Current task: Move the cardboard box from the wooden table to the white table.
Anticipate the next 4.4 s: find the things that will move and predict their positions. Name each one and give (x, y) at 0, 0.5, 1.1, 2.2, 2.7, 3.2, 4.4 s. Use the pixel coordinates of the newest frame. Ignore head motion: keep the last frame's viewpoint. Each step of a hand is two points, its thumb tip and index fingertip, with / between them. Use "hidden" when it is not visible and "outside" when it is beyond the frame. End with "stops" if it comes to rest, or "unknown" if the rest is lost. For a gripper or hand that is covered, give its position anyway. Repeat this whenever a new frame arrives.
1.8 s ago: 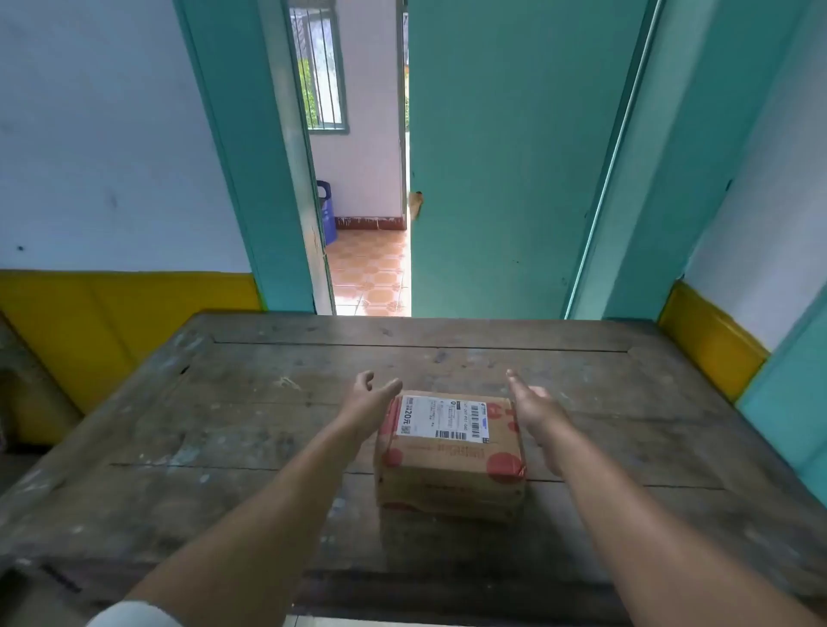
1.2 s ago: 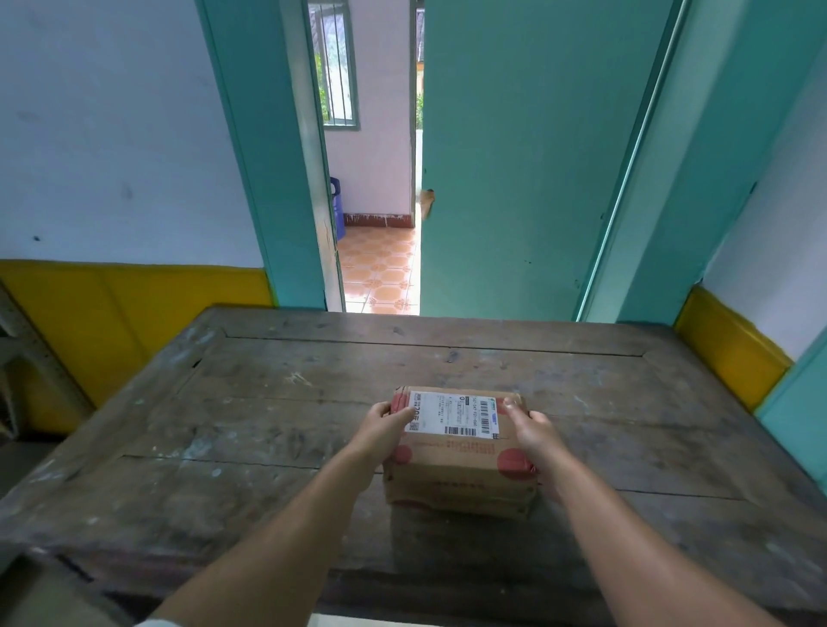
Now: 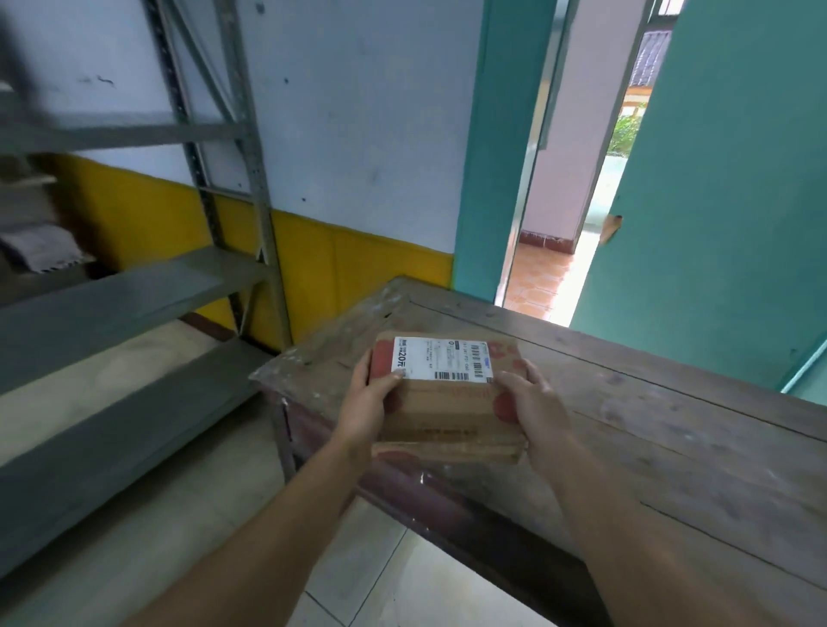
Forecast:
cardboard box with red dots: (447, 396) (231, 547) outside hidden hidden hidden hidden
left hand: (399, 371)/(379, 346) (130, 540)/(92, 492) unknown
right hand: (493, 372)/(502, 359) (295, 476)/(295, 462) outside unknown

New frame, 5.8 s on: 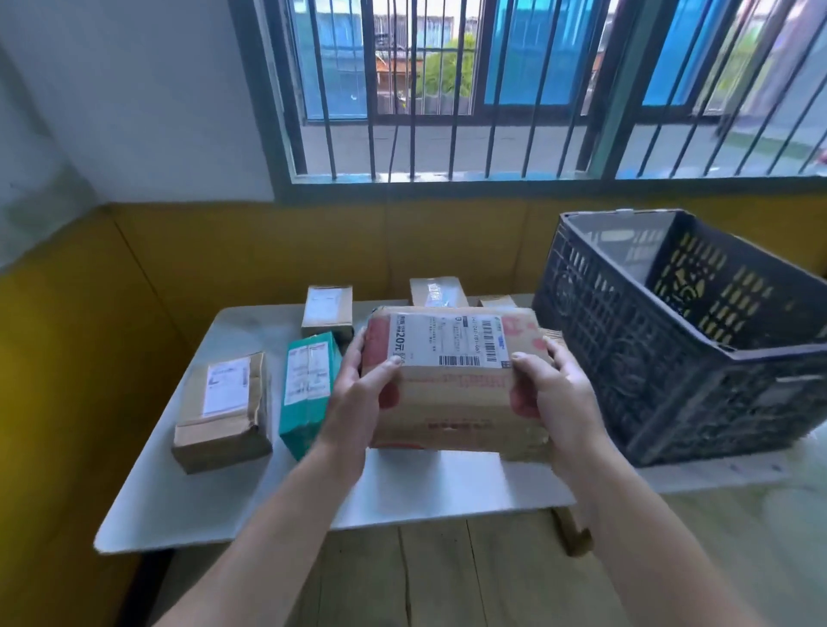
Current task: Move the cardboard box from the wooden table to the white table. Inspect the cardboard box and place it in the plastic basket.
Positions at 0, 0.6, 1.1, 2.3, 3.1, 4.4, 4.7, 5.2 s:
cardboard box with red dots: (452, 379) (475, 283) (492, 268) (474, 259) stops
left hand: (401, 356)/(377, 319) (435, 267)/(422, 250) (455, 256)/(435, 242) (447, 246)/(418, 236) (453, 236)/(422, 231) (443, 232)/(423, 229) (447, 238)/(425, 229) (446, 242)/(422, 233)
right hand: (515, 355)/(518, 334) (517, 271)/(522, 260) (525, 252)/(530, 244) (498, 245)/(513, 238) (505, 239)/(510, 240) (513, 228)/(516, 238) (510, 238)/(509, 238) (506, 238)/(516, 240)

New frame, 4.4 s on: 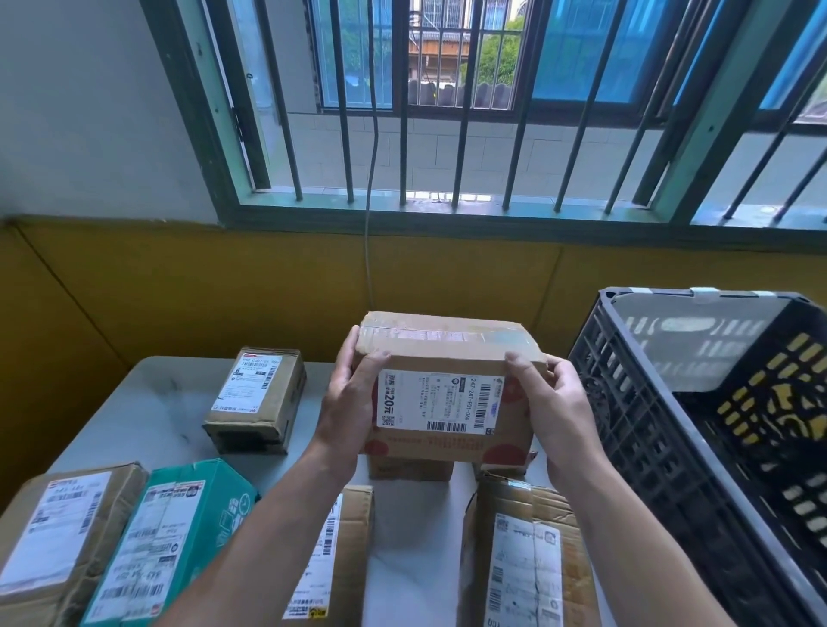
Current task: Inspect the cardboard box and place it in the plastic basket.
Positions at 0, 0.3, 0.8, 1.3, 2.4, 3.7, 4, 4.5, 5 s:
left hand: (386, 351)/(370, 321) (392, 361)/(370, 326) (395, 359)/(366, 329) (396, 360)/(369, 324) (372, 337)/(357, 327) (383, 359)/(371, 342) (399, 369)/(379, 349) (423, 389)/(366, 340) (405, 375)/(373, 347)
right hand: (514, 347)/(521, 353) (507, 365)/(510, 348) (501, 363)/(522, 355) (498, 371)/(521, 356) (494, 387)/(526, 344) (505, 373)/(535, 339) (494, 373)/(530, 348) (482, 390)/(519, 358) (477, 390)/(527, 357)

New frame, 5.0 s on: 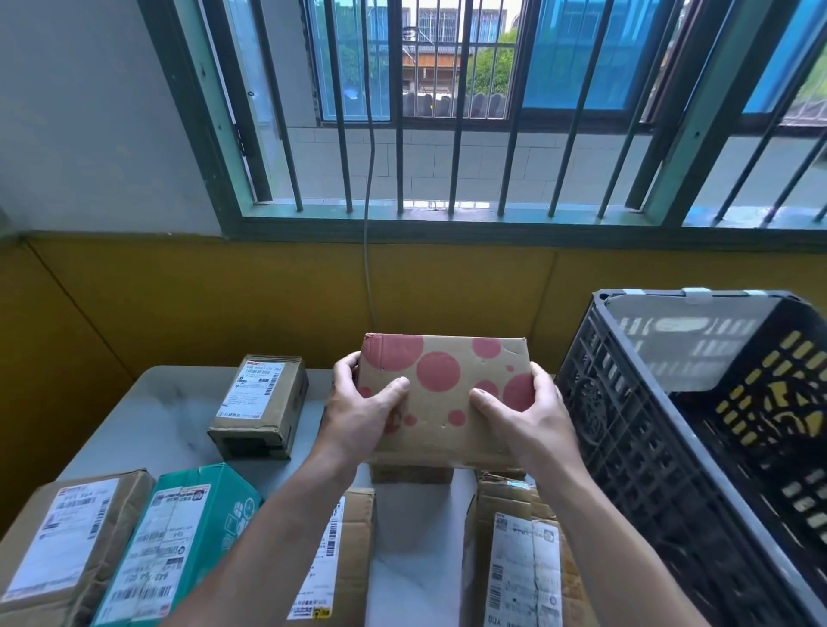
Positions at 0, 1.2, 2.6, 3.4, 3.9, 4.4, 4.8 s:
cardboard box with red dots: (445, 401) (444, 413) (451, 396) (466, 390) (463, 382) (453, 386) (444, 402)
left hand: (403, 375)/(371, 349) (397, 357)/(368, 344) (385, 366)/(366, 363) (425, 385)/(403, 371) (446, 387)/(412, 366) (438, 393)/(409, 355) (433, 388)/(404, 362)
right hand: (472, 389)/(521, 356) (476, 380)/(524, 354) (502, 360)/(532, 335) (516, 354)/(569, 340) (480, 374)/(514, 337) (465, 380)/(493, 342) (454, 385)/(490, 342)

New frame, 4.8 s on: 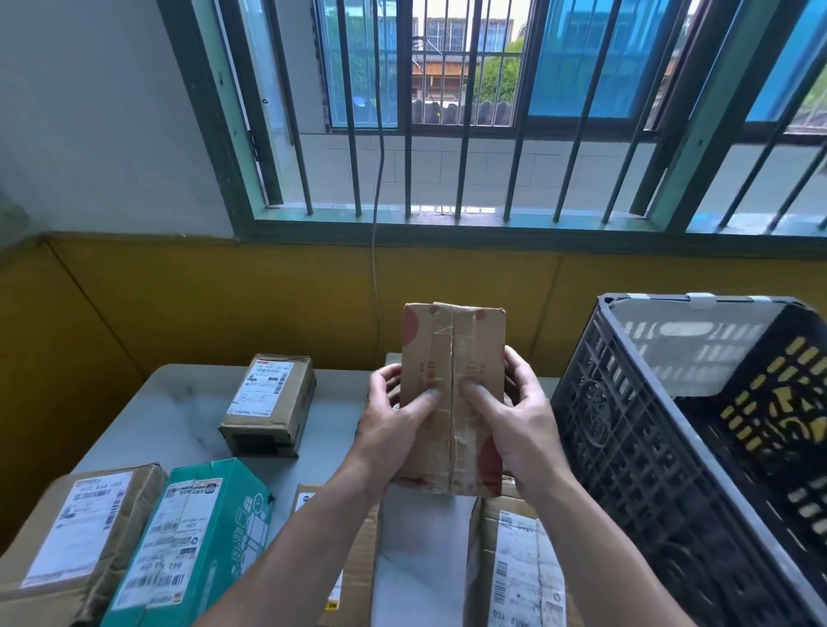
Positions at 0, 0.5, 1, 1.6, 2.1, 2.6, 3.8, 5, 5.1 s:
cardboard box with red dots: (451, 398) (449, 392) (443, 389) (450, 374) (451, 366) (450, 365) (448, 385) (449, 371) (450, 370)
left hand: (440, 384)/(412, 359) (441, 383)/(411, 352) (424, 352)/(407, 343) (433, 353)/(408, 339) (434, 363)/(410, 333) (432, 367)/(403, 341) (435, 352)/(406, 342) (431, 374)/(404, 344) (429, 370)/(405, 349)
right hand: (461, 382)/(495, 341) (469, 364)/(487, 348) (470, 362)/(482, 336) (483, 357)/(491, 350) (475, 366)/(495, 342) (471, 372)/(489, 344) (477, 354)/(487, 357) (467, 372)/(489, 365) (472, 376)/(492, 361)

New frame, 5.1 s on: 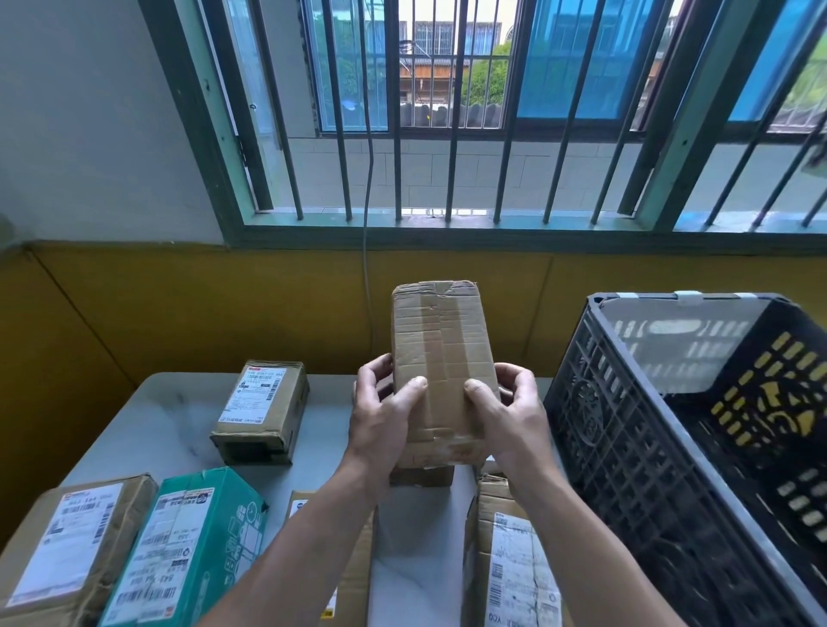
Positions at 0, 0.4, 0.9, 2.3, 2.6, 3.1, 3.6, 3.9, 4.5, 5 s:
cardboard box with red dots: (442, 374) (443, 378) (445, 396) (440, 402) (440, 393) (433, 403) (438, 401) (441, 398) (431, 409) (429, 405)
left hand: (421, 373)/(396, 353) (428, 376)/(397, 349) (426, 377)/(395, 354) (419, 353)/(398, 359) (411, 361)/(400, 355) (380, 359)/(392, 353) (372, 367)/(398, 354) (384, 364)/(401, 354) (360, 353)/(378, 353) (354, 361)/(388, 358)
right hand: (463, 379)/(483, 363) (462, 386)/(481, 368) (456, 387)/(478, 363) (483, 359)/(481, 363) (483, 359)/(481, 358) (477, 357)/(483, 354) (490, 369)/(491, 338) (494, 374)/(490, 338) (480, 364)/(489, 350) (486, 363)/(492, 363)

